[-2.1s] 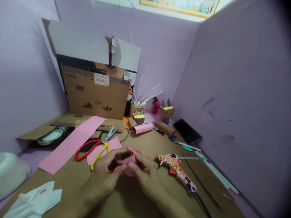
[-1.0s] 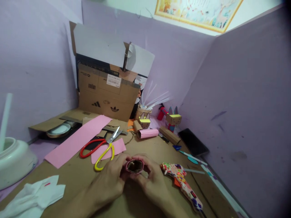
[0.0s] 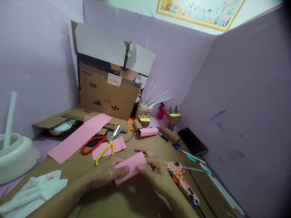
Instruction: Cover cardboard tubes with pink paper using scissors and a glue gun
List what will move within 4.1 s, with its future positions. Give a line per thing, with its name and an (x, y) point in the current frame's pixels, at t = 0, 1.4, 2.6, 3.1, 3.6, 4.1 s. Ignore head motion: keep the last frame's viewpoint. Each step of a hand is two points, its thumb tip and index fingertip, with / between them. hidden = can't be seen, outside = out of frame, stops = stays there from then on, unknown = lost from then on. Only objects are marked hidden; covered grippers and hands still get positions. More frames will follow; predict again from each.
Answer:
pink paper-covered cardboard tube: (130, 168) (137, 152) (136, 162) (136, 159) (128, 154) (142, 159)
left hand: (131, 166)/(127, 178) (133, 159)/(130, 166) (130, 160)/(125, 172) (130, 159)/(127, 167) (124, 149)/(126, 145) (132, 159)/(132, 162)
right hand: (136, 165)/(134, 171) (143, 151)/(137, 155) (140, 158)/(136, 158) (139, 159)/(136, 160) (136, 181)/(147, 142) (133, 166)/(137, 153)

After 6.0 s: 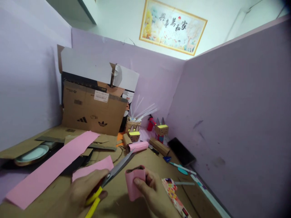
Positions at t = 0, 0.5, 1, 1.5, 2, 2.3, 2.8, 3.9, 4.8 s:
pink paper-covered cardboard tube: (135, 183) (138, 184) (137, 187) (137, 187) (134, 183) (125, 188) (123, 185) (129, 186) (128, 192)
scissors with red and yellow handles: (105, 180) (113, 183) (112, 183) (113, 183) (101, 171) (104, 173) (113, 180) (95, 195) (99, 193)
left hand: (104, 188)/(108, 178) (97, 194)/(116, 172) (96, 190)/(114, 175) (98, 191)/(114, 175) (103, 180)/(106, 176) (114, 190)/(110, 172) (117, 198)/(118, 179) (75, 209)/(98, 182) (78, 197)/(98, 179)
right hand: (133, 179)/(128, 178) (135, 179)/(130, 180) (133, 180)/(128, 178) (134, 181)/(135, 187) (131, 180)/(128, 177) (121, 189)/(119, 175) (125, 186)/(118, 168) (126, 191)/(122, 182) (125, 195)/(122, 185)

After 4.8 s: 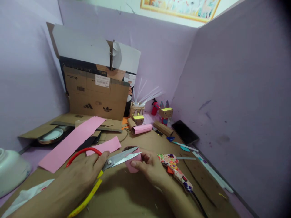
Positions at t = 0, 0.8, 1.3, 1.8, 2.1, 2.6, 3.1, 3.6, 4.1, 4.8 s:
pink paper-covered cardboard tube: (133, 162) (135, 154) (135, 154) (129, 160) (130, 157) (130, 162) (133, 158) (145, 147) (143, 146) (139, 152)
scissors with red and yellow handles: (108, 163) (111, 134) (110, 142) (109, 147) (102, 143) (122, 157) (116, 158) (109, 150) (105, 151) (100, 152)
left hand: (92, 166)/(106, 154) (118, 142)/(114, 137) (119, 148)/(115, 143) (117, 152)/(115, 145) (114, 148)/(109, 142) (129, 170)/(123, 152) (128, 168)/(121, 154) (110, 152)/(106, 157) (107, 157)/(103, 155) (100, 158)/(97, 149)
right hand: (130, 164)/(127, 157) (132, 159)/(131, 144) (131, 163)/(132, 145) (126, 169)/(129, 157) (124, 171)/(128, 154) (126, 168)/(126, 159) (123, 169)/(127, 155) (148, 137)/(142, 141) (146, 141)/(138, 141) (142, 143)/(127, 154)

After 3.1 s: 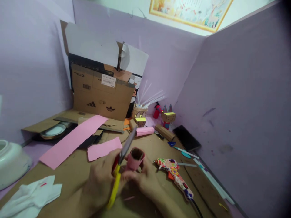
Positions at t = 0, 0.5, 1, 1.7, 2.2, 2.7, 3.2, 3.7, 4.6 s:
pink paper-covered cardboard tube: (135, 160) (147, 150) (146, 148) (142, 154) (129, 161) (133, 159) (132, 162) (133, 163) (128, 160)
scissors with red and yellow handles: (120, 159) (111, 150) (107, 151) (101, 151) stops
left hand: (131, 170)/(124, 156) (111, 153)/(107, 157) (108, 157)/(104, 155) (101, 157)/(97, 148) (130, 167)/(129, 147) (131, 167)/(128, 150) (127, 164)/(129, 157) (127, 161)/(129, 155) (130, 171)/(133, 160)
right hand: (125, 171)/(129, 157) (151, 140)/(145, 144) (149, 143)/(141, 144) (145, 145)/(130, 156) (125, 174)/(125, 153) (131, 165)/(134, 153) (131, 166)/(132, 159) (133, 164)/(134, 158) (129, 170)/(127, 155)

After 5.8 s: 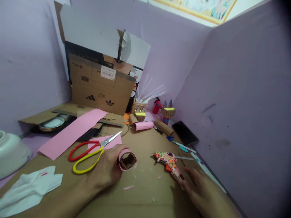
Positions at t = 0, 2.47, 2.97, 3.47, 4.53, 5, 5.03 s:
pink paper-covered cardboard tube: (127, 159) (127, 155) (127, 156) (125, 155) (131, 159) (138, 162) (137, 162)
colorful patterned glue gun: (170, 160) hidden hidden (170, 166) (159, 142) stops
left hand: (126, 161)/(130, 153) (118, 157)/(123, 150) (119, 159)/(124, 152) (120, 157)/(126, 150) (129, 166)/(135, 157) (132, 169)/(139, 159) (131, 169)/(140, 159)

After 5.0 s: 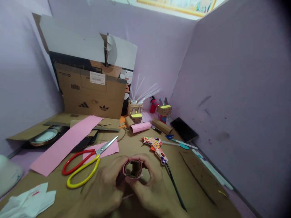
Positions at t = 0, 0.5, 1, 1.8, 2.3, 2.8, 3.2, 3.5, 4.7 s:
pink paper-covered cardboard tube: (133, 168) (128, 168) (122, 164) (117, 160) (117, 157) (118, 156) (119, 156) (119, 156) (120, 159)
colorful patterned glue gun: (155, 144) (155, 144) (155, 144) (160, 138) (151, 157) (150, 160) (150, 159) (150, 160) (150, 164)
left hand: (127, 177)/(135, 165) (126, 175)/(136, 163) (123, 169)/(129, 163) (115, 161)/(122, 154) (109, 158)/(117, 148) (108, 159)/(117, 148) (109, 159)/(117, 151) (110, 160)/(117, 153) (110, 163)/(119, 156)
right hand: (130, 176)/(129, 162) (127, 183)/(129, 157) (146, 157)/(146, 147) (155, 156)/(151, 149) (153, 170)/(146, 160) (152, 171)/(147, 160) (153, 170)/(149, 163) (152, 172)/(146, 162) (155, 175)/(147, 161)

